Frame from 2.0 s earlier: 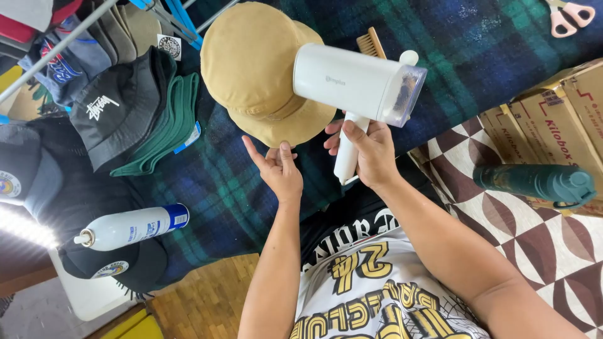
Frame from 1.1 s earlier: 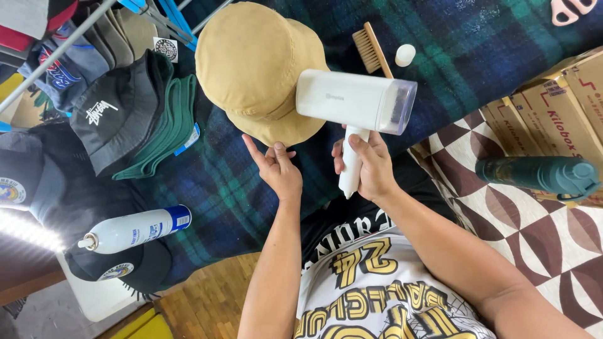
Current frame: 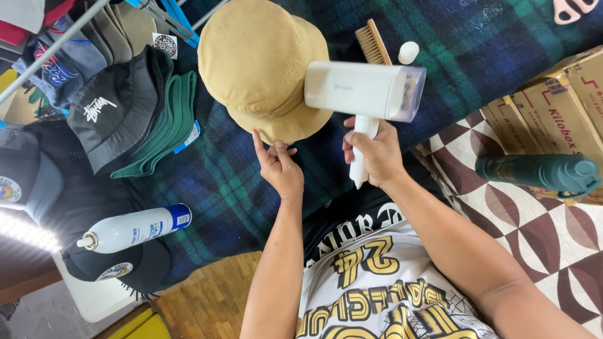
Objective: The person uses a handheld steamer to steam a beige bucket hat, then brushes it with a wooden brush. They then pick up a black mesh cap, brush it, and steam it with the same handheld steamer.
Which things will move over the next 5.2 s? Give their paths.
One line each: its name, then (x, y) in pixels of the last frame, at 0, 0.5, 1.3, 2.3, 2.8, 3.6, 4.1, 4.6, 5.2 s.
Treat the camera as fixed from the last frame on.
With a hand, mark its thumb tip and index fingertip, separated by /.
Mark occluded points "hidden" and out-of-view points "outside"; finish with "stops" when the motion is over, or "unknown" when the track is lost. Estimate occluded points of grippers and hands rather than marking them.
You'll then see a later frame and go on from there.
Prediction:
white handheld steamer: (363, 92) (365, 86) (365, 77) (362, 111) (346, 121) (353, 118) (319, 139) (331, 134) (376, 83)
right hand: (348, 137)/(345, 125) (354, 131)/(348, 119) (347, 127)/(343, 112) (337, 151)/(339, 143) (332, 154)/(334, 160) (343, 152)/(348, 165) (331, 152)/(337, 164) (331, 150)/(338, 160) (353, 124)/(362, 132)

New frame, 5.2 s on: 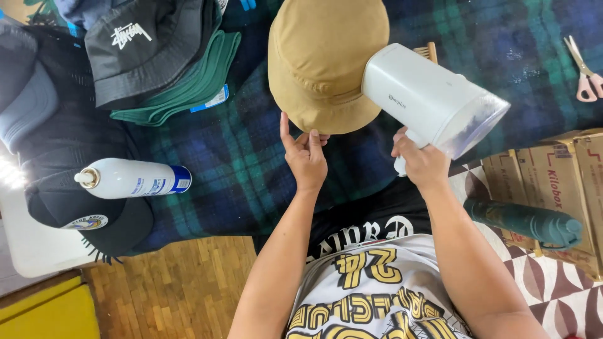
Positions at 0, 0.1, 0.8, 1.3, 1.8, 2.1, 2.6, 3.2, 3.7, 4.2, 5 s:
white handheld steamer: (430, 102) (430, 99) (389, 134) (354, 151) (301, 141) (311, 141) (298, 138) (312, 144) (333, 141) (346, 142) (337, 154)
left hand: (312, 132)/(282, 114) (311, 131)/(281, 114) (302, 130)/(270, 114) (304, 130)/(269, 115) (303, 134)/(272, 118) (310, 136)/(276, 117) (309, 140)/(271, 117) stops
right hand: (395, 134)/(398, 143) (396, 135)/(396, 156) (381, 163)/(389, 158) (367, 172)/(371, 159) (329, 167)/(326, 149) (334, 168)/(335, 150) (317, 168)/(323, 148) (338, 175)/(336, 151) (366, 167)/(352, 147) (378, 158)/(363, 144) (357, 168)/(357, 152)

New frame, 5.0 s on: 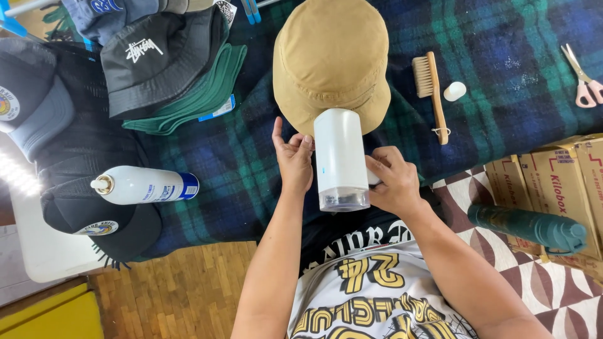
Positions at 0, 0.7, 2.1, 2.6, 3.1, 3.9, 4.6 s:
white handheld steamer: (341, 159) (372, 152) (426, 96) (428, 93) (432, 84) (431, 73) (433, 76)
left hand: (309, 138)/(278, 120) (307, 138)/(278, 120) (319, 145)/(285, 125) (319, 139)/(297, 120) (319, 140)/(297, 121) stops
right hand: (361, 173)/(361, 157) (385, 167)/(385, 155) (420, 122)/(405, 124) (424, 119)/(408, 123) (429, 107)/(414, 112) (431, 97)/(416, 103) (434, 99)/(423, 107)

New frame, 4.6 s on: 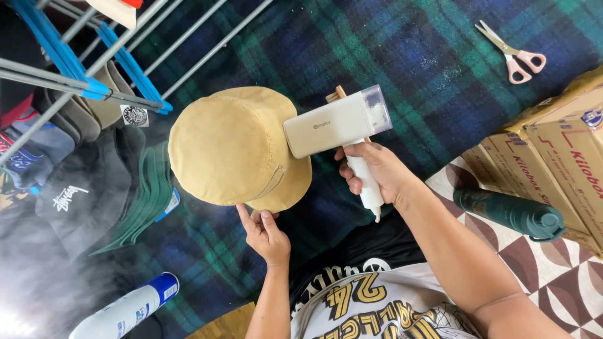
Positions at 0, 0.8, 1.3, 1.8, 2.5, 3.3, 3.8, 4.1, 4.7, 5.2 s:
white handheld steamer: (337, 124) (334, 125) (321, 90) (320, 87) (339, 136) (337, 167) (301, 208) (264, 229) (236, 233) (237, 239)
left hand: (263, 213)/(237, 204) (262, 213)/(237, 203) (261, 213)/(236, 203) (260, 212)/(235, 202) (258, 212)/(233, 202) (247, 205)/(225, 198) (248, 206)/(224, 199) (249, 207)/(223, 199) (247, 213)/(226, 205) (253, 210)/(233, 202)
right hand: (346, 149)/(341, 155) (342, 154)/(336, 158) (336, 109)/(330, 124) (335, 104)/(332, 126) (343, 165)/(336, 175) (328, 205)/(325, 201) (308, 230)/(313, 224) (301, 251)/(286, 236) (266, 254)/(259, 237) (265, 264)/(261, 243)

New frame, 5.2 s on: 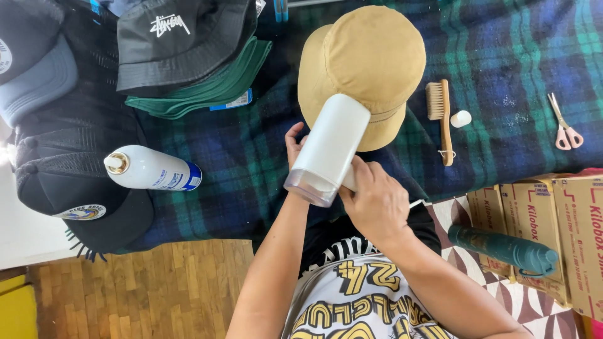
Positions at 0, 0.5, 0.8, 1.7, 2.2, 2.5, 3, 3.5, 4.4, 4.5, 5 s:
white handheld steamer: (329, 149) (372, 128) (431, 35) (401, 79) (461, 87) (470, 71) (460, 63) (483, 59) (465, 94) (464, 94) (438, 127)
left hand: (321, 144)/(299, 130) (321, 142)/(302, 126) (320, 140)/(304, 127) (320, 139)/(303, 127) (321, 138)/(303, 126) (322, 138)/(303, 126) (319, 139)/(301, 126) (317, 141)/(301, 126) (335, 145)/(308, 123) (336, 144)/(310, 123) (335, 142)/(317, 120)
right hand: (340, 184)/(354, 160) (386, 166)/(400, 145) (428, 74)/(445, 76) (405, 117)/(429, 91) (459, 126)/(472, 147) (463, 112)/(472, 122) (455, 103)/(458, 102) (493, 84)/(467, 98) (458, 113)/(445, 119) (458, 113)/(445, 117) (427, 143)/(417, 145)

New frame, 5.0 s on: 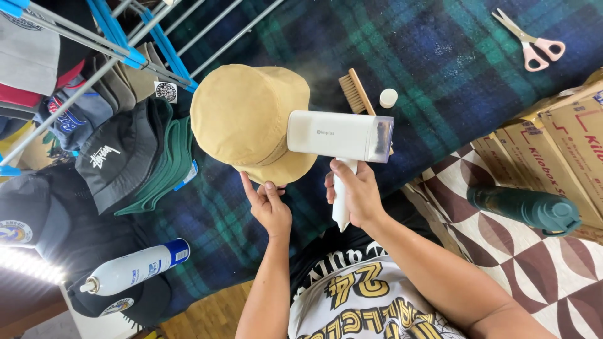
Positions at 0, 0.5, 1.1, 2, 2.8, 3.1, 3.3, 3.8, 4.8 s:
white handheld steamer: (339, 137) (343, 138) (340, 152) (336, 160) (309, 185) (277, 200) (266, 198) (265, 199) (264, 206)
left hand: (266, 184)/(241, 173) (265, 184)/(241, 174) (265, 181)/(229, 174) (267, 179)/(233, 172) (264, 184)/(231, 173) (267, 184)/(237, 173) (266, 186)/(241, 173) (267, 188)/(242, 175) (219, 208)/(229, 178)
right hand: (330, 161)/(331, 162) (335, 160)/(334, 163) (329, 176)/(331, 177) (321, 183)/(323, 182) (318, 211)/(317, 208) (303, 221)/(300, 207) (290, 217)/(284, 205) (290, 221)/(285, 208) (292, 229)/(286, 208)

